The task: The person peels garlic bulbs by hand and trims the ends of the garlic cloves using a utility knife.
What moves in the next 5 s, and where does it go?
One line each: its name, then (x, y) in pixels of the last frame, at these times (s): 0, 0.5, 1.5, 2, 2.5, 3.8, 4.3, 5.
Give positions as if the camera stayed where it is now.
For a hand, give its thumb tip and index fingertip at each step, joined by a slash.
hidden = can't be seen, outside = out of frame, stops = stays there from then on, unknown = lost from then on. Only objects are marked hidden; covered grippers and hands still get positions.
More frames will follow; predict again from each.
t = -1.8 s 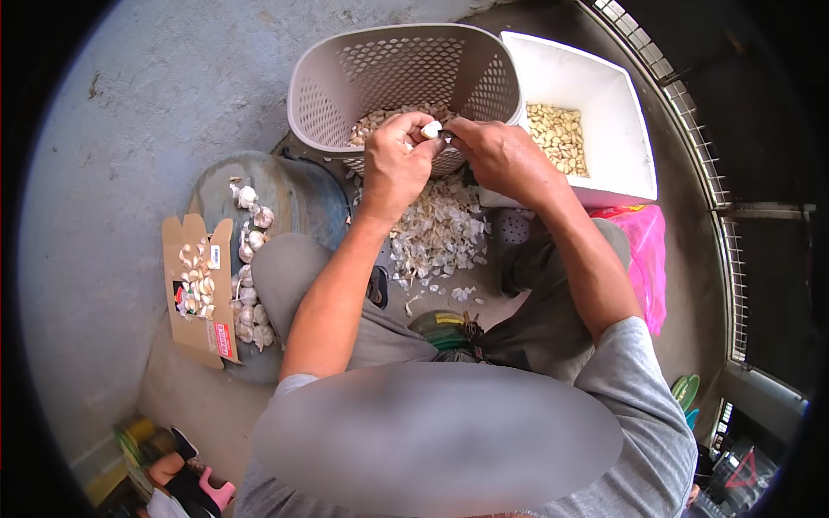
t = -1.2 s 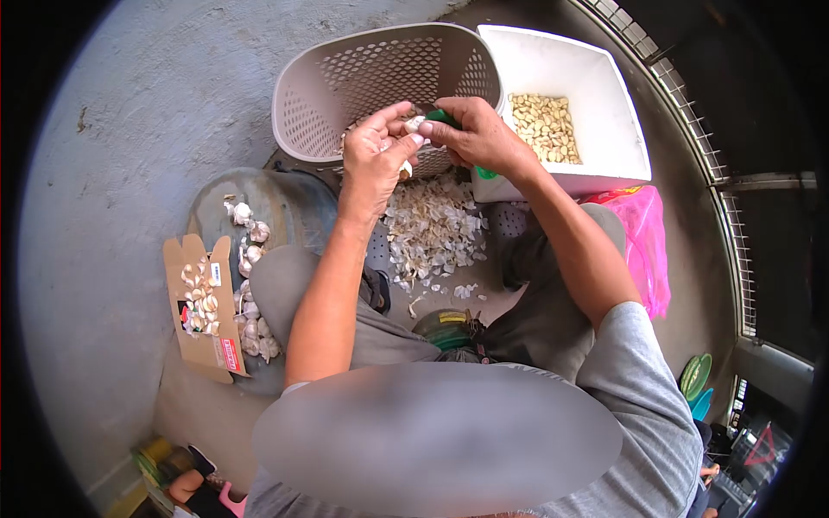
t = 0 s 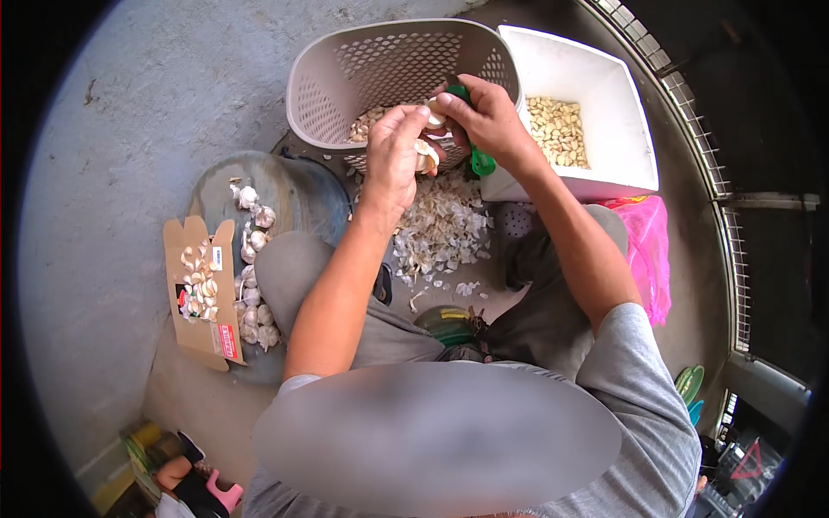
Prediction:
green utility knife: (469, 124) (471, 131) (482, 130) (490, 127) (475, 127) (469, 136) (469, 113) (477, 133)
partial garlic bulb: (426, 150) (426, 146) (410, 138) (423, 148) (420, 152) (425, 159) (426, 156) hidden
garlic clove: (435, 113) (439, 122) (451, 101) (454, 107) (433, 116) (429, 116) (443, 119) (438, 115)
left hand: (423, 111)/(434, 114) (423, 113)/(432, 121) (403, 111)/(416, 120) (424, 111)/(427, 110) (424, 113)/(427, 108) (418, 114)/(429, 118) (439, 112)/(440, 113) (430, 120)/(433, 118)
right hand: (439, 93)/(441, 108) (439, 109)/(447, 120) (460, 97)/(446, 96) (445, 94)/(451, 104) (437, 110)/(440, 111) (434, 115)/(434, 114) (443, 127)/(447, 108) (440, 121)/(438, 113)

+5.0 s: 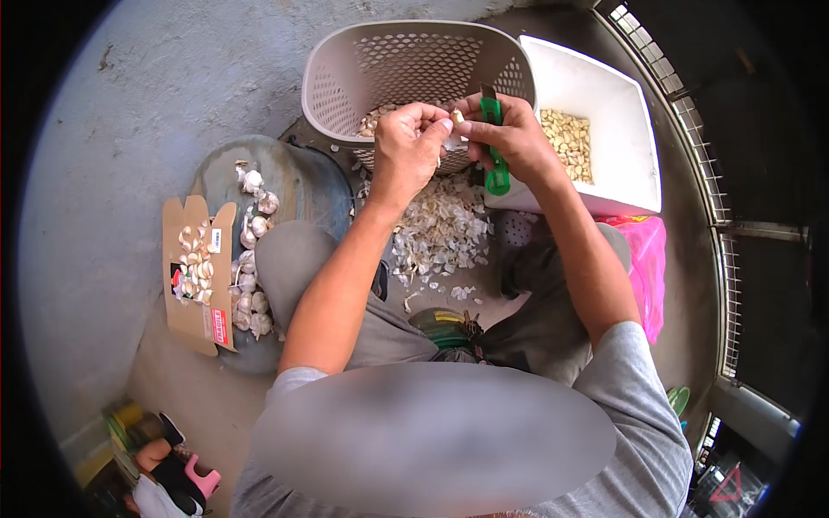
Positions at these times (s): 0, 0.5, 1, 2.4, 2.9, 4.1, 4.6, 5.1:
green utility knife: (494, 140) (492, 141) (481, 122) (483, 125) (489, 133) (487, 122) (497, 128) (505, 132)
garlic clove: (457, 118) (458, 118) (458, 119) (453, 120) (457, 124) (457, 128) (461, 124) (474, 104)
left hand: (449, 122)/(451, 121) (451, 132)/(452, 132) (455, 115)/(461, 131) (449, 120)/(446, 123) (446, 122)/(442, 124) (453, 119)/(451, 120) (446, 125)/(441, 134) (455, 143)/(450, 146)
right hand: (459, 124)/(457, 116) (462, 116)/(455, 111) (454, 125)/(453, 114) (455, 125)/(461, 126) (456, 132)/(453, 122) (458, 125)/(458, 120) (465, 121)/(462, 118) (478, 101)/(474, 98)

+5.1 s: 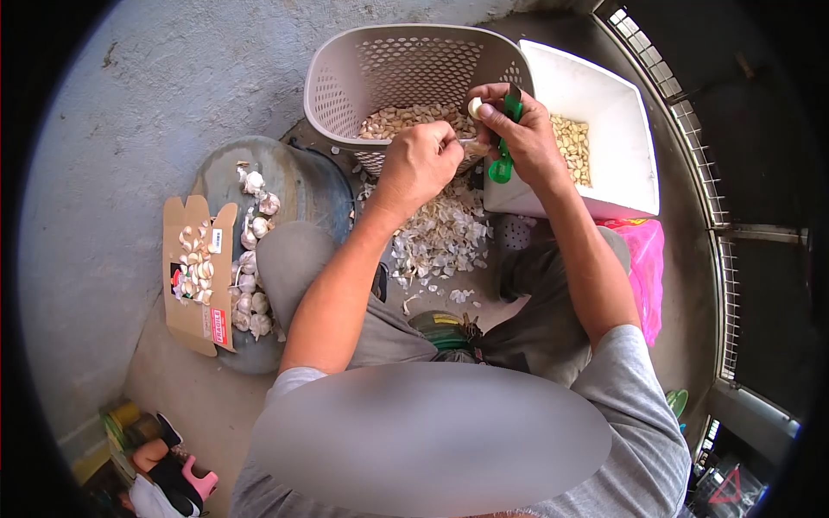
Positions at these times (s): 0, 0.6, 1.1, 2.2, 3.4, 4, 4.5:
green utility knife: (505, 135) (531, 141) (468, 145) (477, 139) (454, 128) (459, 141) (459, 145)
partial garlic bulb: hidden hidden (441, 143) (448, 137) (437, 152) (440, 164) (440, 164)
left hand: (456, 145)/(451, 149) (469, 153)/(464, 158) (437, 97)/(452, 113) (436, 104)/(449, 110) (426, 116)/(438, 134) (442, 130)/(451, 146) (441, 130)/(451, 149)
right hand: (479, 104)/(475, 101) (511, 93)/(500, 96) (440, 157)/(445, 130) (450, 108)/(458, 125) (439, 130)/(450, 130) (451, 149)/(463, 144) (445, 150)/(460, 146)

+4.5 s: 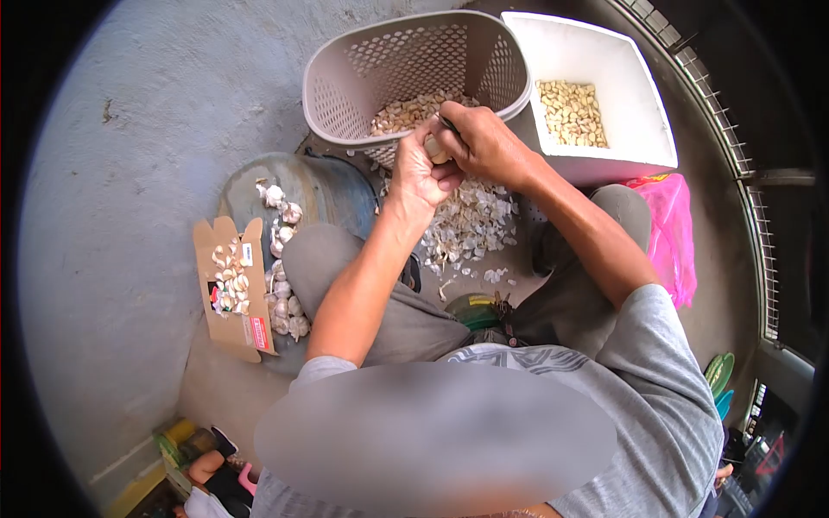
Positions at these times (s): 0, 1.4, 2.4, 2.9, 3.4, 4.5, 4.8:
green utility knife: (448, 126) (468, 122) (458, 129) (450, 137) (465, 118) (480, 108) (480, 118)
partial garlic bulb: (437, 148) (412, 109) (404, 113) (400, 113) (418, 124) (426, 131) (429, 133)
left hand: (431, 115)/(444, 132) (386, 87)/(416, 107) (383, 92)/(405, 106) (378, 91)/(398, 107) (408, 97)/(423, 106) (430, 108)/(430, 105) (433, 110)/(431, 106)
right hand: (435, 133)/(450, 127) (433, 102)/(430, 108) (438, 99)/(433, 97) (434, 118)/(430, 104) (447, 112)/(442, 94) (457, 88)/(451, 79) (441, 104)/(444, 103)

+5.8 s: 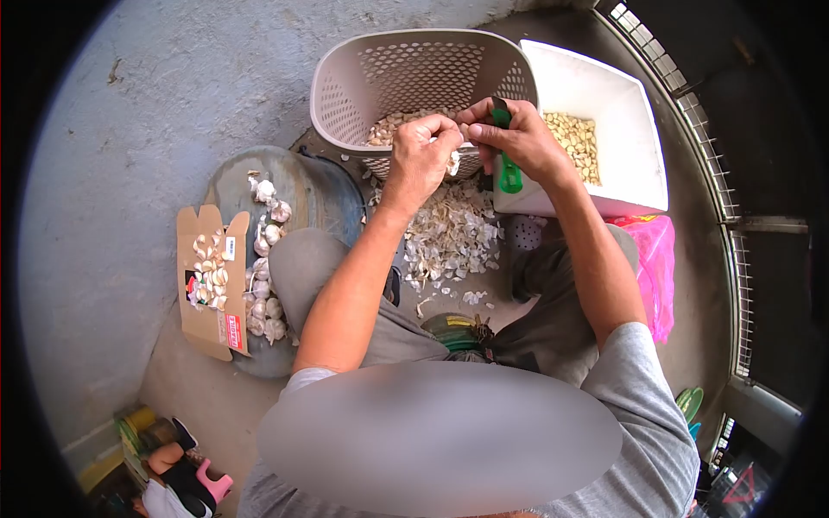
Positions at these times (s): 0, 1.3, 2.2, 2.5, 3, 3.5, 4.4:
green utility knife: (505, 145) (508, 137) (458, 138) (461, 154) (497, 155) (509, 156) (510, 152)
partial garlic bulb: (452, 161) (433, 136) (438, 151) (440, 168) (441, 136) (428, 136) (440, 138)
left hand: (460, 134)/(461, 140) (428, 113)/(437, 112) (424, 114)/(444, 137) (441, 133)/(449, 158) (419, 100)/(455, 125) (421, 112)/(434, 126) (463, 132)/(455, 135)
right hand: (467, 127)/(461, 122) (469, 121)/(470, 111) (437, 135)/(450, 136) (444, 156)/(459, 155) (470, 116)/(468, 126) (489, 106)/(485, 114) (475, 127)/(473, 127)

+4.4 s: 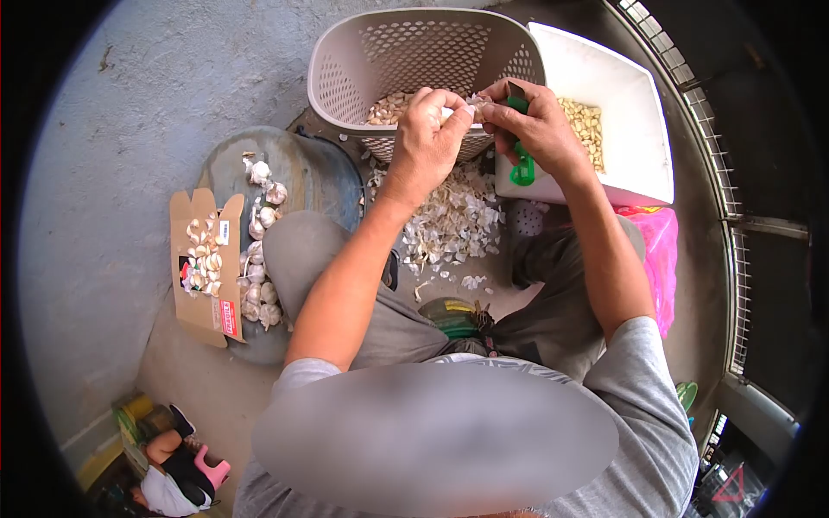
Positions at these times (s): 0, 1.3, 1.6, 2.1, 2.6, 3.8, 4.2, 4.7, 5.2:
green utility knife: (519, 135) (484, 123) (465, 125) (469, 126) (474, 127) (497, 136) (495, 138) (496, 140) (471, 124)
left hand: (470, 111)/(462, 115) (440, 87)/(456, 110) (433, 89)/(456, 114) (416, 110)/(435, 122) (409, 92)/(437, 104) (450, 100)/(456, 116) (438, 94)/(449, 108) (451, 89)/(451, 112) (445, 93)/(449, 115)
right hand: (484, 107)/(481, 107) (459, 126)/(456, 100) (451, 137)/(461, 115) (441, 160)/(436, 138) (449, 136)/(460, 118) (452, 125)/(466, 119) (461, 100)/(467, 103) (458, 108)/(465, 114) (448, 122)/(456, 110)

